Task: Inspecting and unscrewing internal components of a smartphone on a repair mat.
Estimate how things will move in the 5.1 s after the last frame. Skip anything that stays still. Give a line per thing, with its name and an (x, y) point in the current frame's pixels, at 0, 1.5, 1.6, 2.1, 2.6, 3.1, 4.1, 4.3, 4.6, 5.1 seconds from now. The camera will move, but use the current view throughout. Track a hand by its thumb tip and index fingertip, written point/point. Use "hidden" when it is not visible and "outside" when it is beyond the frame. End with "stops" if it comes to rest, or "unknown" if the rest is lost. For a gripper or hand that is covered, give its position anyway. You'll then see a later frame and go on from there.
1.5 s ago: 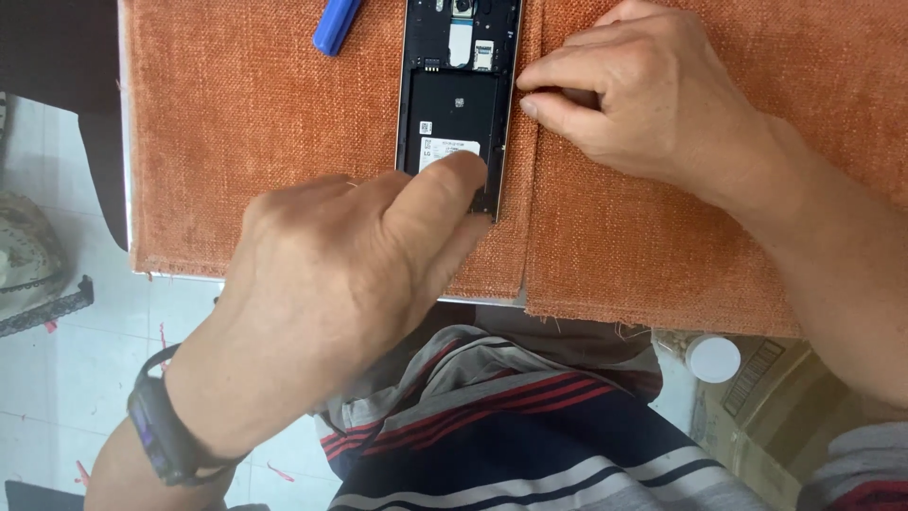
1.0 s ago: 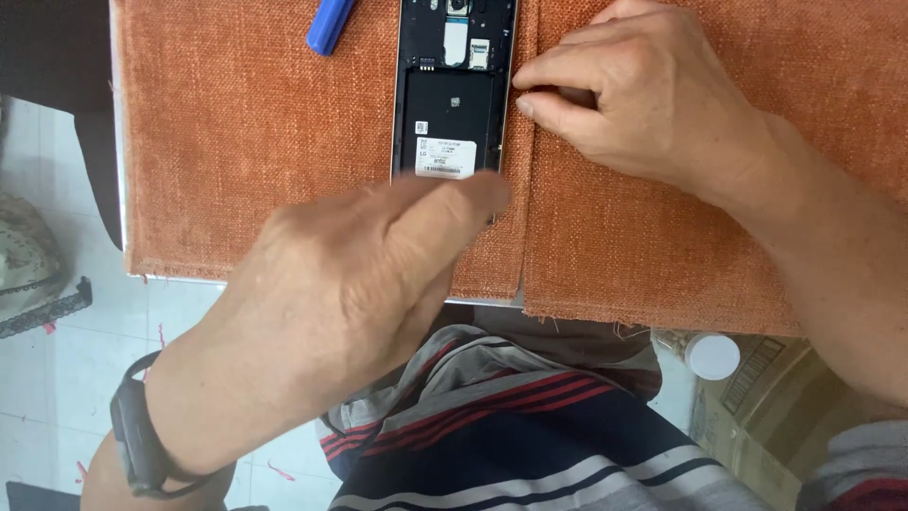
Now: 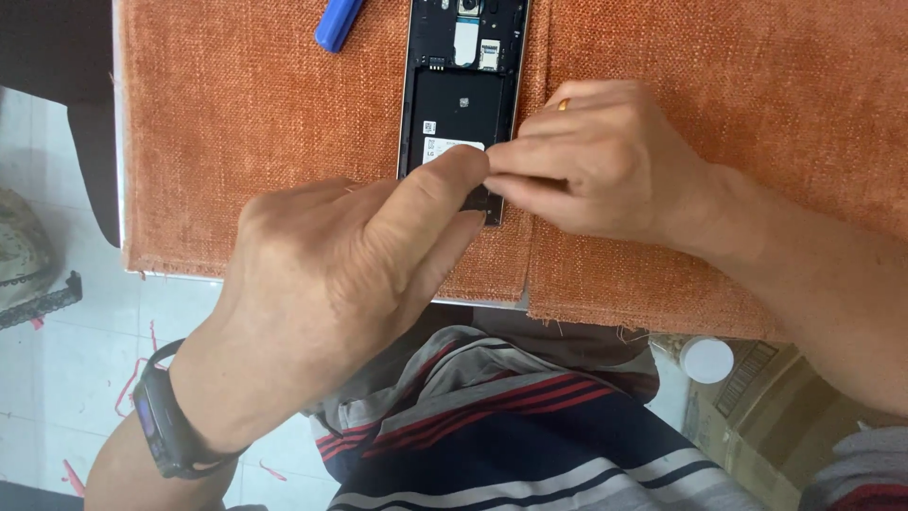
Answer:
left hand: (476, 208)/(465, 155) (479, 198)/(459, 153) (477, 200)/(457, 151) (477, 200)/(457, 155) (477, 199)/(457, 155) (462, 215)/(484, 172) (482, 208)/(463, 155) (482, 208)/(459, 156) (480, 208)/(456, 155) (475, 202)/(451, 150)
right hand: (480, 165)/(489, 165) (473, 195)/(473, 185) (473, 193)/(473, 187) (473, 193)/(473, 187) (471, 193)/(475, 183) (476, 188)/(499, 197) (474, 193)/(475, 187) stops

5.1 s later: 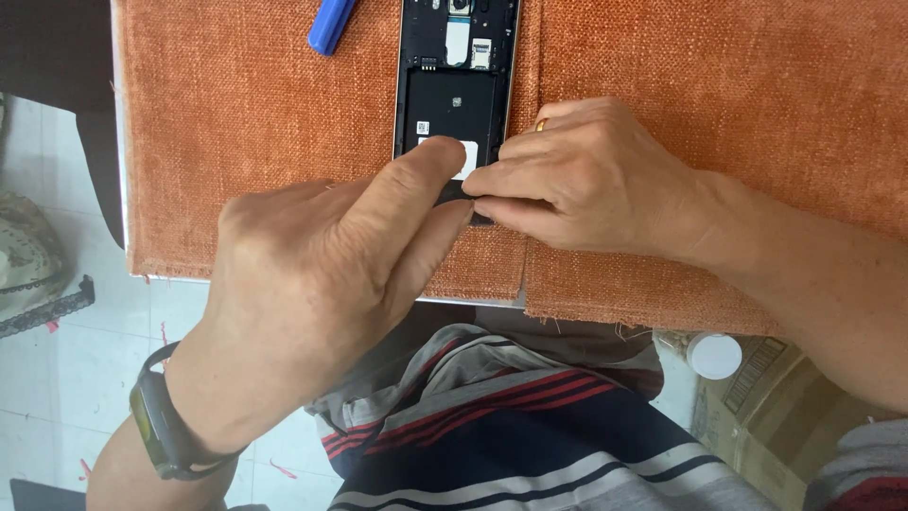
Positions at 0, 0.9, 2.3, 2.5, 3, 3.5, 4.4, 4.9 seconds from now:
left hand: (466, 202)/(440, 151) (453, 214)/(451, 162) (445, 232)/(463, 177) (442, 228)/(466, 182) (469, 218)/(464, 175) (480, 226)/(464, 166) (450, 218)/(478, 174) (466, 212)/(448, 150)
right hand: (469, 195)/(469, 185) (467, 191)/(470, 188) (466, 184)/(478, 190) (463, 186)/(475, 190) (466, 191)/(481, 191) (467, 188)/(467, 185) (472, 187)/(498, 196) (467, 190)/(473, 187)

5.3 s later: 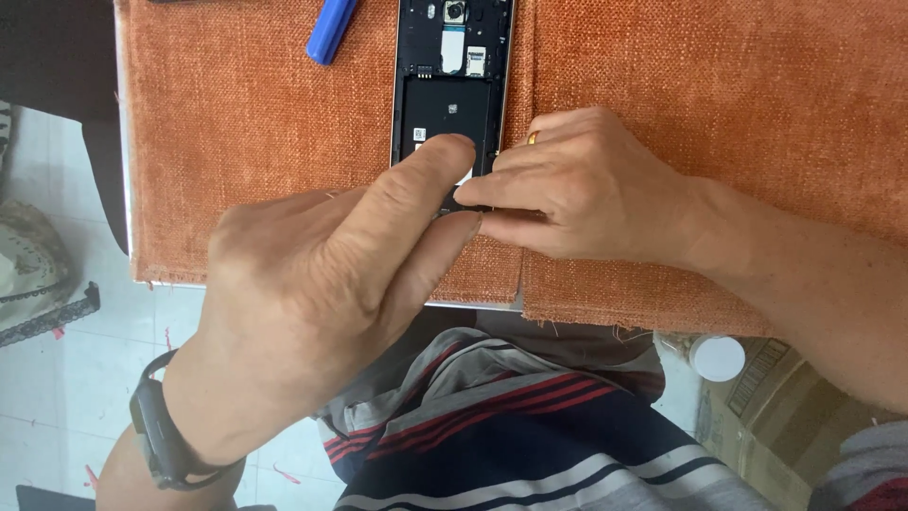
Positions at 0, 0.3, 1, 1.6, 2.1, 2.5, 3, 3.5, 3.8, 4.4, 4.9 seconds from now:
black precision screwdriver: hidden hidden (322, 236) (335, 244) (341, 245) (355, 255) (373, 225) (392, 217) (406, 216) hidden hidden
left hand: (471, 211)/(447, 147) (485, 211)/(461, 147) (348, 216)/(290, 170) (327, 235)/(287, 204) (331, 237)/(293, 208) (339, 226)/(304, 198) (375, 198)/(312, 143) (429, 193)/(385, 130) (439, 193)/(406, 135) (455, 204)/(477, 151) (470, 198)/(498, 149)
right hand: (460, 212)/(460, 197) (470, 208)/(463, 199) (501, 136)/(504, 138) outside outside outside (511, 73)/(536, 102) (520, 91)/(525, 109) stops

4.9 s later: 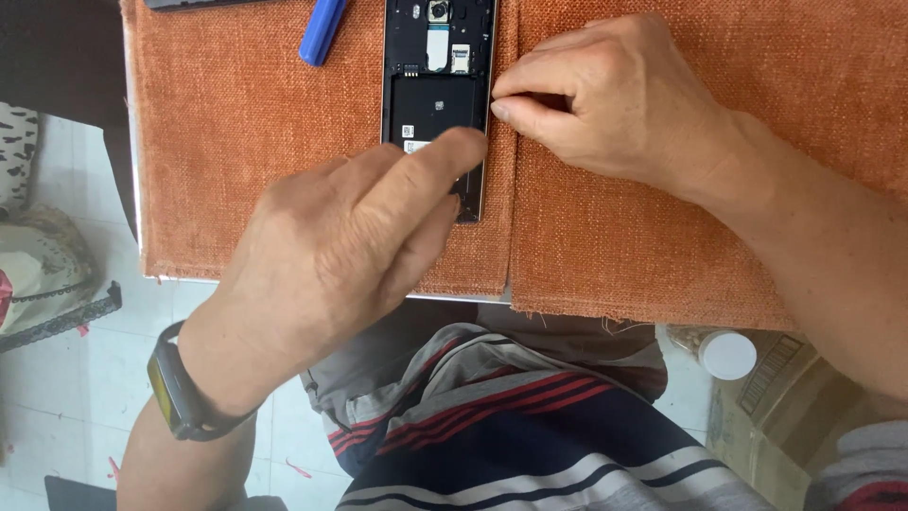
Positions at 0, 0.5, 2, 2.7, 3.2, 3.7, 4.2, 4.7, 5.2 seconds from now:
left hand: (442, 192)/(465, 143) (415, 218)/(494, 167) (469, 206)/(505, 152) (474, 195)/(489, 159) (459, 192)/(470, 167) (470, 199)/(453, 154) (443, 183)/(454, 183) (455, 182)/(466, 185) (462, 193)/(485, 166)

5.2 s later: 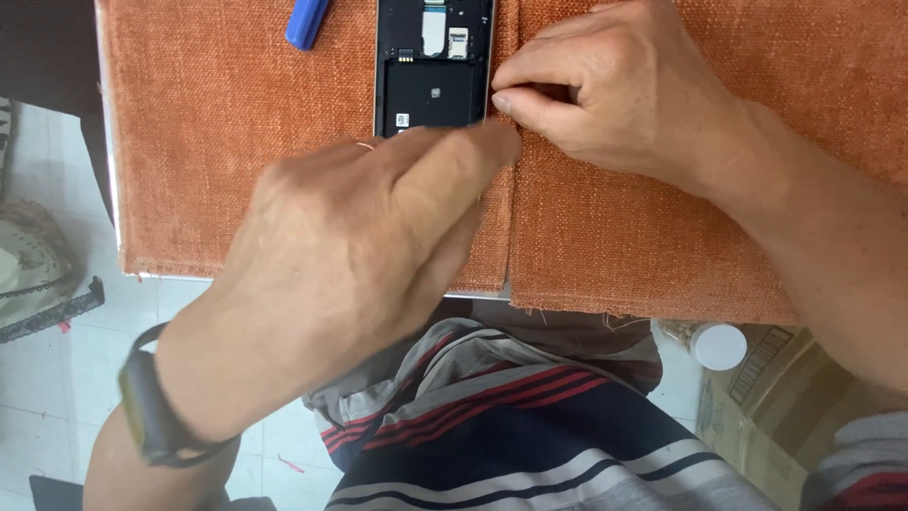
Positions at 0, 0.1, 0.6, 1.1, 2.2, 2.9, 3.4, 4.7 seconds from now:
left hand: (465, 184)/(491, 154) (437, 210)/(505, 177) (469, 185)/(493, 128) (416, 218)/(491, 180) (482, 187)/(473, 183) (480, 199)/(493, 167) (425, 228)/(512, 195) (460, 194)/(505, 150)

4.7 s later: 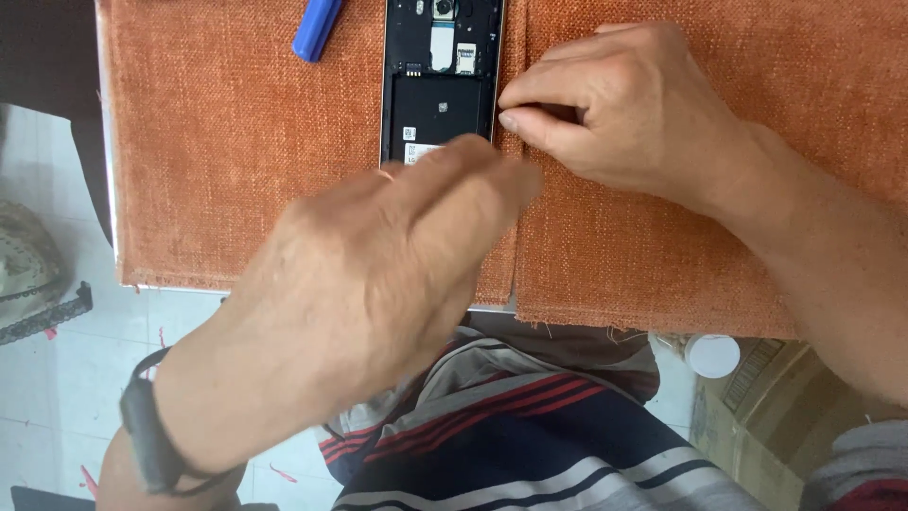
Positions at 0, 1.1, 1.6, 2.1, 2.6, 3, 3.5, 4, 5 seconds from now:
left hand: (470, 213)/(516, 170) (485, 192)/(460, 200) (459, 180)/(441, 204) (483, 213)/(501, 182) (477, 207)/(522, 147) (410, 231)/(516, 184) (455, 207)/(481, 173) (453, 190)/(444, 219) (458, 207)/(486, 143)

